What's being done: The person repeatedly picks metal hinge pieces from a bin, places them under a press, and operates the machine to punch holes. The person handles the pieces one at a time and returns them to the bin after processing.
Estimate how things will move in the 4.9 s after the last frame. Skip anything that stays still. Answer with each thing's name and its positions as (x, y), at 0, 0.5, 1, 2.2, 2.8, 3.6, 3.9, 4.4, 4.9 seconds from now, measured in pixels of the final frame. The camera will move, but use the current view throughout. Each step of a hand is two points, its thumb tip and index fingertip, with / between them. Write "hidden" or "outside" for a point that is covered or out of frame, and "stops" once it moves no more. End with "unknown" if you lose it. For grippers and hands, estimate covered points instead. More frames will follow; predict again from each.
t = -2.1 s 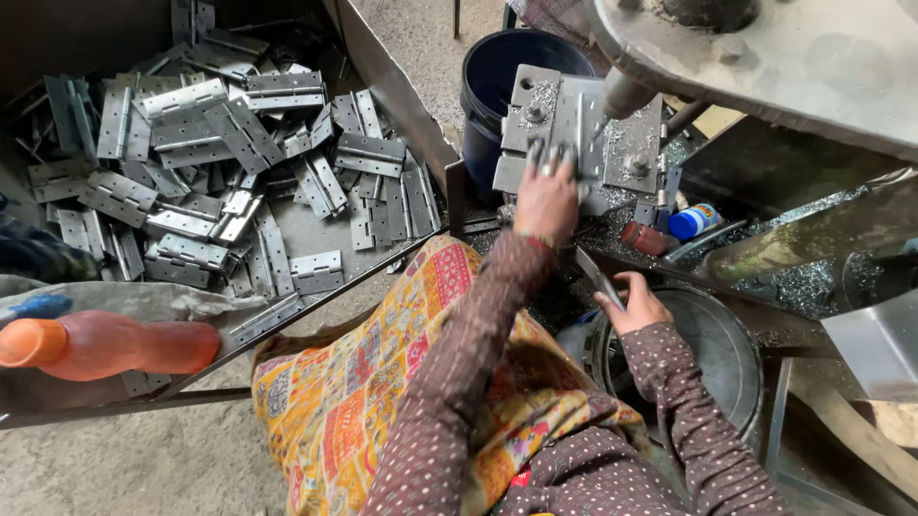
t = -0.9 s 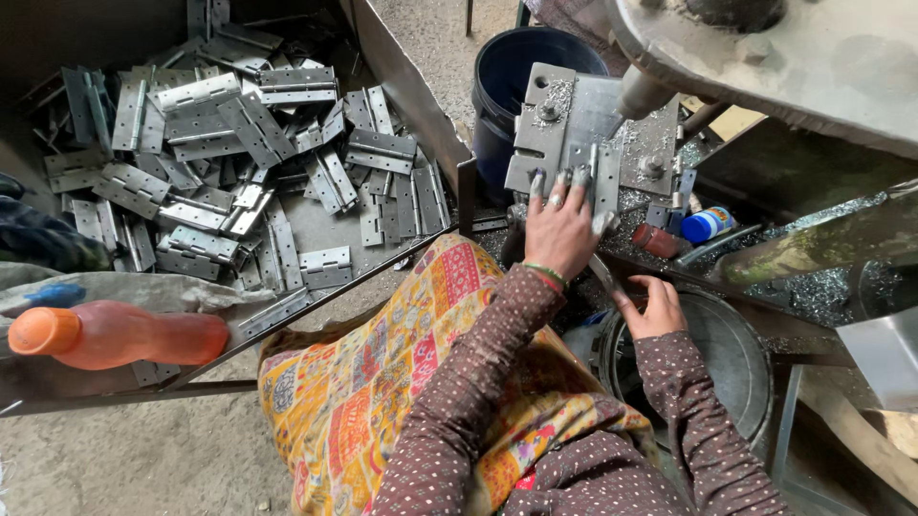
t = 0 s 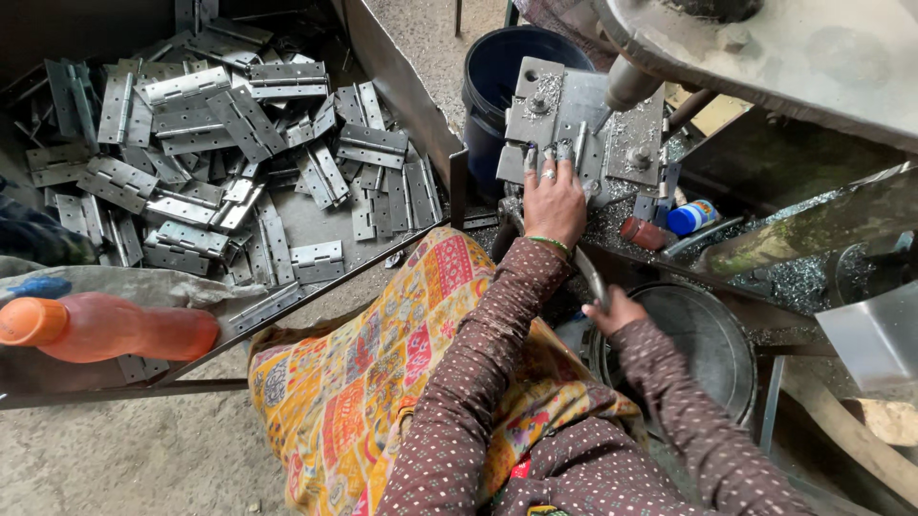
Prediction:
steel butt hinge: (579, 152) (575, 143) (580, 135) (599, 118) (614, 108) stops
steel butt hinge: (323, 178) (323, 178) (323, 178) (323, 178) (323, 178) (361, 160) (366, 173) (453, 178) (614, 191)
metal machine lever handle: (592, 280) (596, 274) (589, 286) (597, 290) (600, 294) (661, 251) (643, 243) (629, 264) (613, 265)
left hand: (572, 188)/(566, 173) (567, 182)/(560, 168) (569, 193)/(564, 181) (588, 180)/(584, 168) (597, 187)/(589, 185) (392, 174)/(380, 162) (387, 207)/(378, 193) (438, 222)/(437, 198) (591, 232)/(589, 218)
right hand: (580, 307)/(603, 298) (582, 311)/(605, 297) (581, 308)/(604, 294) (591, 308)/(620, 284) (586, 318)/(608, 309) (653, 279)/(670, 278) (635, 269)/(651, 268) (622, 288)/(641, 281) (607, 290)/(632, 283)

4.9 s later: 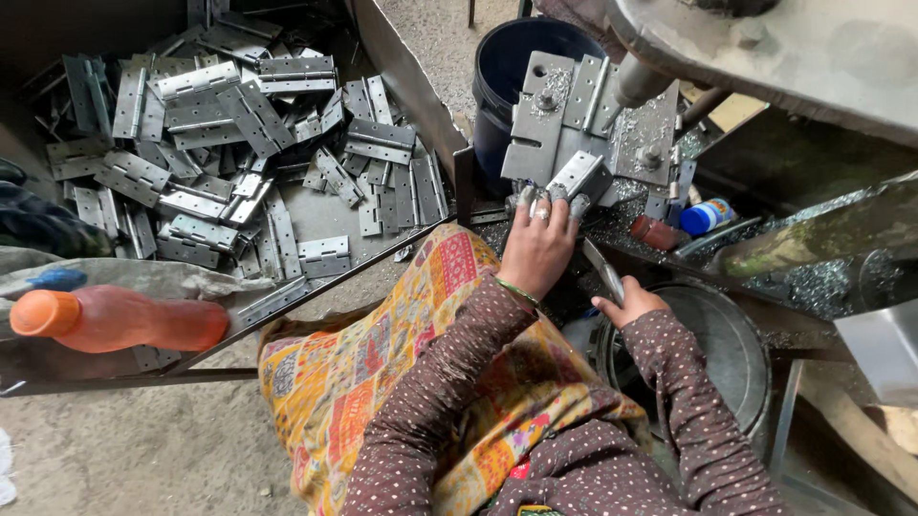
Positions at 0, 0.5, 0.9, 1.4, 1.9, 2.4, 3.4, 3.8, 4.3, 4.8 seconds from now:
steel butt hinge: (574, 179) (590, 152) (595, 138) (593, 137) (599, 119) (613, 99) (612, 120) (614, 174) (590, 129) (612, 133)
metal machine lever handle: (602, 271) (608, 265) (610, 262) (606, 270) (603, 280) (608, 275) (623, 256) stops
left hand: (566, 233)/(565, 215) (603, 213)/(592, 184) (584, 187)/(578, 171) (582, 186)/(577, 168) (591, 172)/(583, 163) (599, 153)/(594, 145) (602, 185)/(597, 169) (636, 190)/(636, 176) (598, 156)/(575, 137) (608, 164)/(601, 148)
right hand: (594, 301)/(625, 293) (598, 294)/(630, 286) (600, 296)/(627, 287) (594, 302)/(620, 290) (595, 293)/(618, 282) (609, 287)/(635, 273) (631, 273)/(655, 259) (637, 264)/(662, 247) (638, 263)/(658, 247) (638, 268)/(657, 252)

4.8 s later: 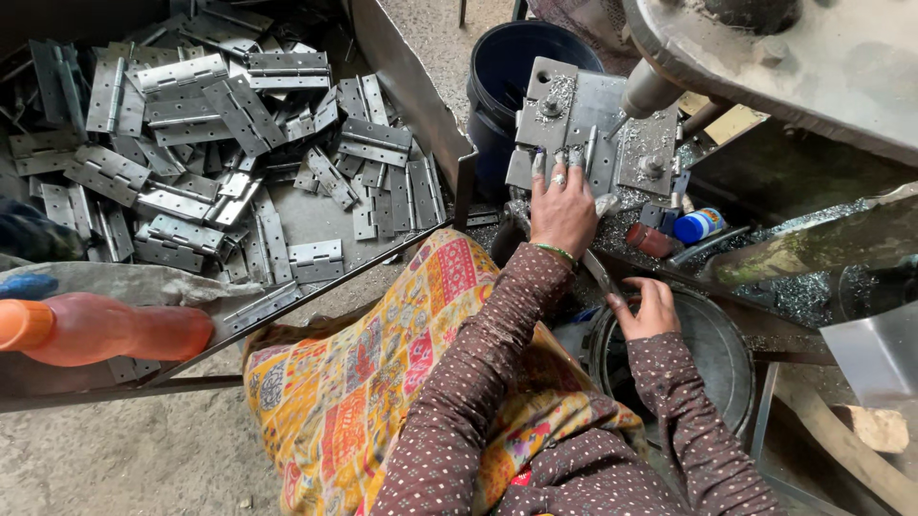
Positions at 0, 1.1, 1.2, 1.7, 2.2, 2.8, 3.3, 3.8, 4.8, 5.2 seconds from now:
steel butt hinge: (588, 159) (594, 137) (593, 136) (603, 120) (610, 98) (638, 72) stops
steel butt hinge: (268, 248) (268, 248) (268, 248) (268, 248) (268, 248) (268, 248) (266, 205) (280, 211) (536, 141) (690, 141)
metal machine lever handle: (601, 278) (594, 296) (596, 291) (596, 296) (597, 296) (652, 255) (649, 240) (651, 247) (643, 262) (638, 262)
left hand: (582, 194)/(576, 176) (584, 192)/(579, 183) (584, 190)/(579, 177) (592, 184)/(589, 166) (595, 161)/(592, 151) (360, 207)/(342, 185) (316, 205)/(311, 203) (320, 218)/(311, 215) (498, 178)/(501, 159) (636, 185)/(604, 147)
right hand: (613, 297)/(632, 281) (583, 311)/(608, 294) (583, 315)/(614, 293) (591, 312)/(616, 296) (594, 305)/(618, 298) (642, 289)/(661, 292) (638, 270)/(657, 273) (638, 277)/(656, 277) (634, 292)/(660, 287) (632, 291)/(658, 284)

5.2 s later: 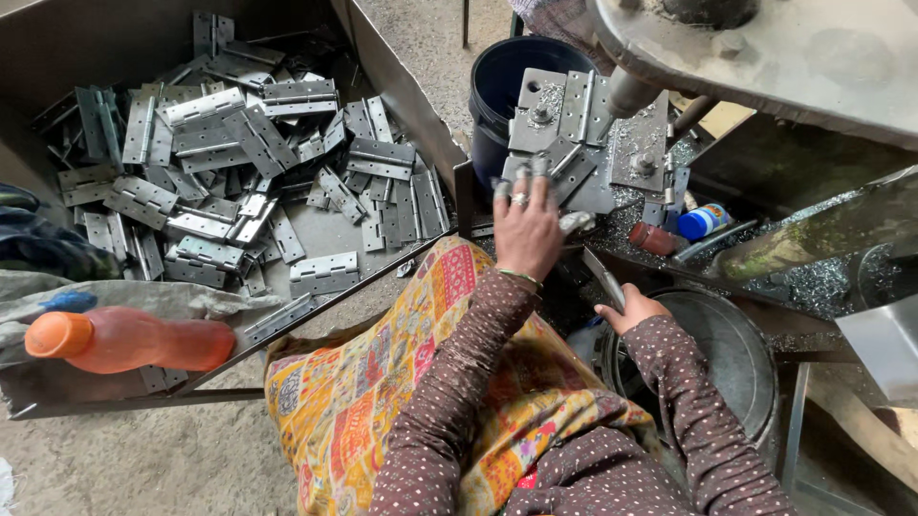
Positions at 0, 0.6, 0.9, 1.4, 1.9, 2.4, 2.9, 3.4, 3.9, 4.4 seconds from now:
steel butt hinge: (564, 175) (576, 158) (579, 152) (584, 151) (585, 138) (597, 118) (606, 95) (608, 152) (632, 148) (580, 146)
metal machine lever handle: (604, 280) (608, 282) (602, 287) (615, 275) (605, 291) (603, 296) (603, 293) (616, 274) (620, 272) (617, 266)
left hand: (573, 208)/(542, 174) (592, 205)/(576, 190) (582, 201)/(574, 185) (581, 194)/(575, 191) (581, 197)/(578, 186) (591, 176)/(588, 159) (589, 154)/(587, 143) (597, 222)/(594, 212) (624, 191)/(621, 190) (573, 182)/(547, 161)
right hand: (598, 308)/(625, 300) (601, 309)/(629, 297) (594, 315)/(618, 305) (601, 315)/(628, 304) (593, 316)/(623, 299) (598, 311)/(623, 296) (600, 307)/(623, 294) (631, 288)/(654, 268) stops

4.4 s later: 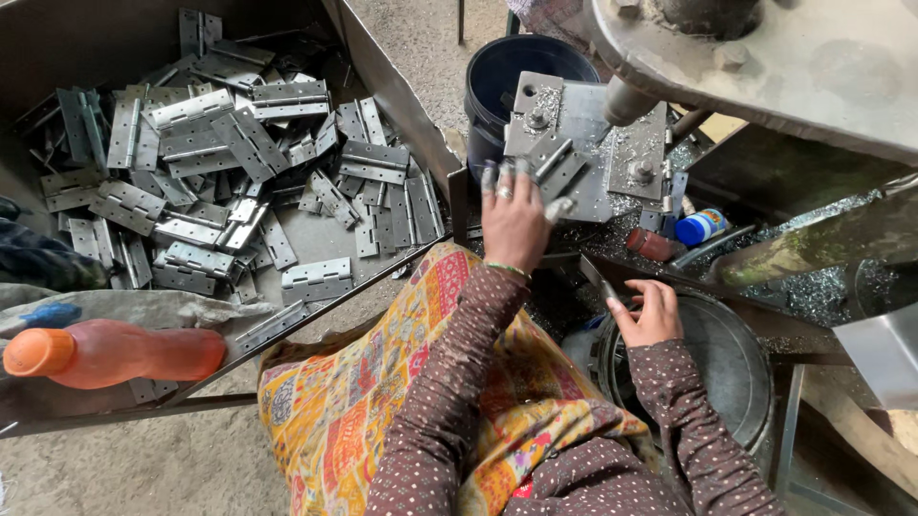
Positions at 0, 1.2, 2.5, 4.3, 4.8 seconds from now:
steel butt hinge: (551, 168) (578, 149) (592, 129) hidden hidden
steel butt hinge: (242, 226) (242, 226) (242, 226) (254, 207) (360, 216)
metal machine lever handle: (600, 282) (599, 292) (595, 304) hidden hidden
left hand: (552, 197)/(526, 174) (574, 195)/(565, 187) (582, 190)/(577, 182) (270, 202)/(266, 202) (361, 211)/(359, 208)
right hand: (612, 301)/(631, 283) (591, 327)/(616, 311) (591, 318)/(616, 303) unknown

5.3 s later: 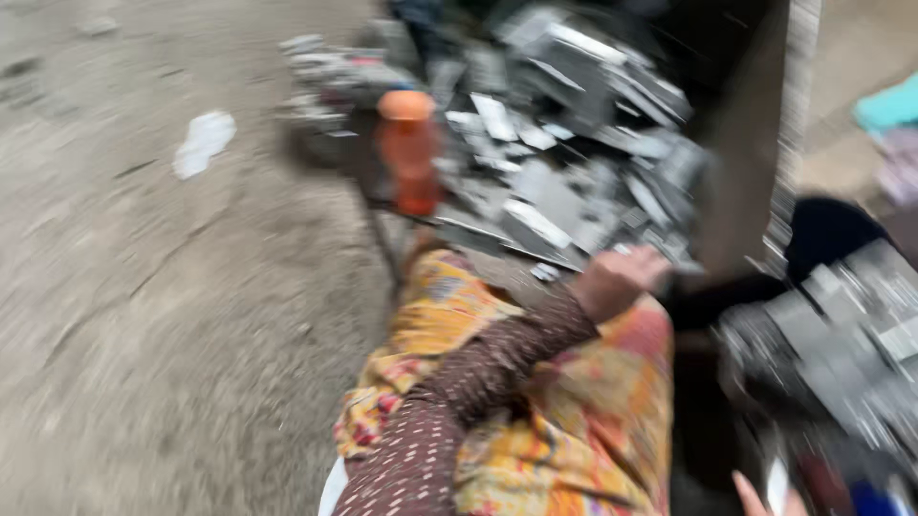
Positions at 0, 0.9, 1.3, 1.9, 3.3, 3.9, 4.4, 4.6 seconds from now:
steel butt hinge: (663, 261) (882, 402) (875, 398) (881, 404) (902, 381) outside outside outside
metal machine lever handle: (776, 480) (725, 480) (716, 477) (718, 482) (703, 479) (702, 480) (723, 485) (704, 481)
left hand: (649, 274)/(658, 268) (786, 416)/(797, 396) (789, 417)/(786, 401) (793, 425)/(796, 407) (815, 396)/(810, 386) (833, 393)/(832, 383) (846, 375)/(844, 368) (843, 377)/(830, 374)
right hand: (729, 472)/(756, 477) (696, 495)/outside (686, 491)/(717, 514) (688, 493)/(717, 515) (682, 484)/(723, 496) (695, 492)/(727, 507) (682, 492)/(716, 508) (683, 489)/(722, 502)

